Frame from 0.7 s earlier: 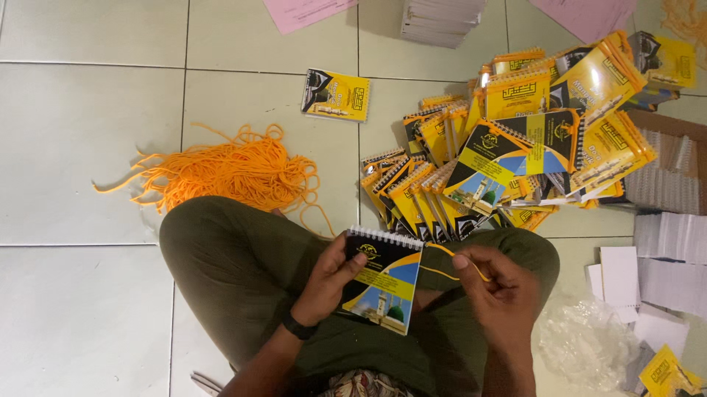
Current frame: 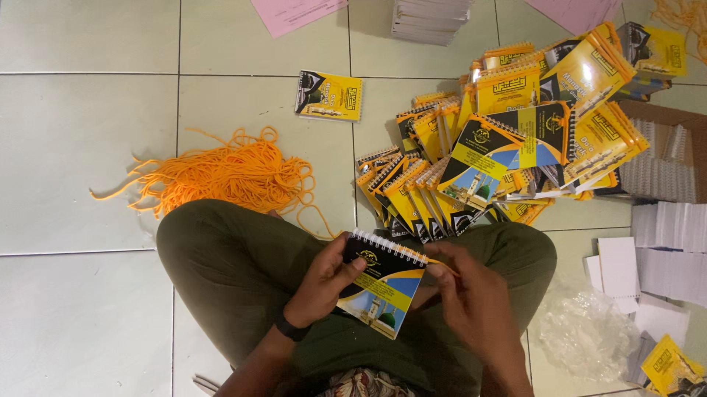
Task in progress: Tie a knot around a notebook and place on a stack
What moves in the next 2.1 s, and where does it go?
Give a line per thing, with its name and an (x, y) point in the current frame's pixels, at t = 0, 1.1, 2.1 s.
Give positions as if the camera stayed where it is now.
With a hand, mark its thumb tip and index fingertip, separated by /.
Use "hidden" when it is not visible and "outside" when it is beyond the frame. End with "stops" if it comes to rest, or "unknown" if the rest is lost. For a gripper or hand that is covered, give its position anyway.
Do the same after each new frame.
black and blue spiral notebook: (382, 285) (379, 285) (380, 270)
orange cord: (423, 258) (396, 254) (389, 238)
left hand: (361, 262)/(361, 237) (359, 269)/(355, 236) (369, 231)/(378, 224)
right hand: (435, 267)/(427, 250) (383, 296)/(420, 227) (406, 263)/(403, 233)

